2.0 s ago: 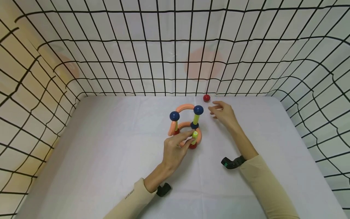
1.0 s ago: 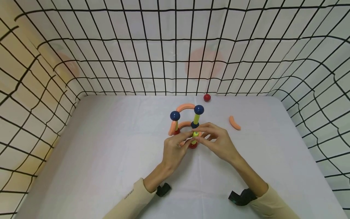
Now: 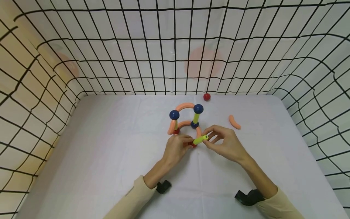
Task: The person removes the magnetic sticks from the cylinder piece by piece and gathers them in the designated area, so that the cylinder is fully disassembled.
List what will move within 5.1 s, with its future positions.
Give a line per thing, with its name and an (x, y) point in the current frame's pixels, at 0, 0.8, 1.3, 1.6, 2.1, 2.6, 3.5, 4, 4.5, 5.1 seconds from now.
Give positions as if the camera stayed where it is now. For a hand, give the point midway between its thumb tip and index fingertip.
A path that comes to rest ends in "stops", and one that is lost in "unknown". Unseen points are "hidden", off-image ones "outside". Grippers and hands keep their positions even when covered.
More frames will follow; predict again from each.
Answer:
straight lime-green magnetic stick: (201, 140) (203, 142) (202, 141) (203, 140) (205, 138) (235, 113) (256, 122) (256, 125) stops
right hand: (205, 140) (203, 144) (203, 143) (204, 142) (209, 138) (239, 115) (261, 123) (260, 125) (257, 125) (257, 125)

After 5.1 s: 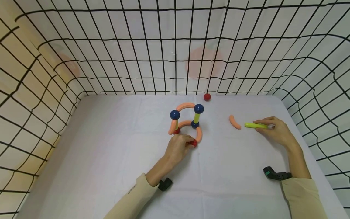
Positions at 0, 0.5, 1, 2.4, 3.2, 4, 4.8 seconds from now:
curved peach magnetic stick: (172, 127) (172, 127) (172, 127) (172, 127) (173, 127) (177, 130) (190, 137)
curved peach magnetic stick: (185, 105) (185, 105) (185, 105) (185, 105) (186, 105) (183, 105) (179, 113)
left hand: (196, 142) (196, 143) (197, 142) (172, 121) (177, 127) (179, 129) (183, 138)
right hand: (257, 125) (257, 125) (256, 120) (204, 124) (194, 144) (197, 141) (204, 134)

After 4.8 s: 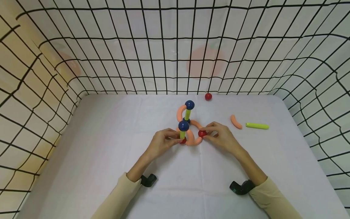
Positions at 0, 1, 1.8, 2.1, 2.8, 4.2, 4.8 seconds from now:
curved peach magnetic stick: (190, 137) (200, 137) (200, 135) (200, 136) (202, 134) stops
curved peach magnetic stick: (180, 113) (181, 120) stops
left hand: (184, 138) (190, 144) (179, 119) (187, 122) (186, 122) (186, 122) (195, 133)

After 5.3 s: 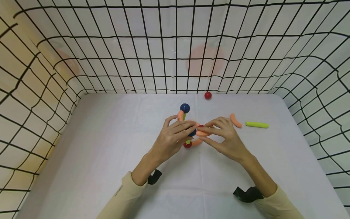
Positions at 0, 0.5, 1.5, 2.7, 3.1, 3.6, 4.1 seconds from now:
curved peach magnetic stick: (203, 134) (205, 135) (204, 136) (229, 120) stops
right hand: (202, 135) (207, 137) (209, 137) (231, 119) stops

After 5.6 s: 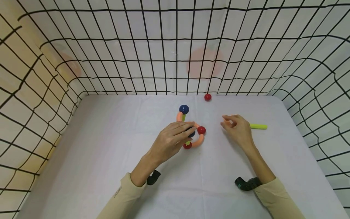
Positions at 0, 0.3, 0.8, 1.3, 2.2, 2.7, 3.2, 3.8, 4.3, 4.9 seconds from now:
curved peach magnetic stick: (179, 117) (179, 117) (179, 117) (179, 117) (179, 117) (180, 120) (180, 121) (182, 125) (184, 126) (192, 126)
left hand: (196, 133) (195, 134) (184, 124) (178, 119) (177, 123) (182, 125) (183, 124) (180, 128) (180, 128) (179, 134)
right hand: (224, 121) (216, 123) (203, 133) (195, 140) (191, 144) (190, 144) (190, 145) (195, 144) (196, 144) (202, 137)

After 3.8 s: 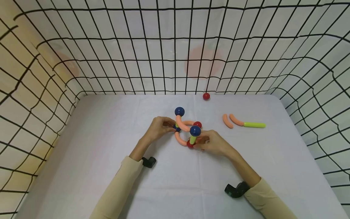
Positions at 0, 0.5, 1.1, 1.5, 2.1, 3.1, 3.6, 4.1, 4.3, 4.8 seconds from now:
curved peach magnetic stick: (182, 125) (183, 125) (191, 125) (191, 125) (193, 125) (193, 126) (192, 127) (190, 129) (190, 129) (188, 130)
left hand: (179, 127) (179, 128) (178, 133) (173, 121) (200, 126) (200, 128) (200, 129) (199, 131) (199, 132) (196, 127)
right hand: (195, 143) (195, 144) (202, 136) (208, 124) (207, 119) stops

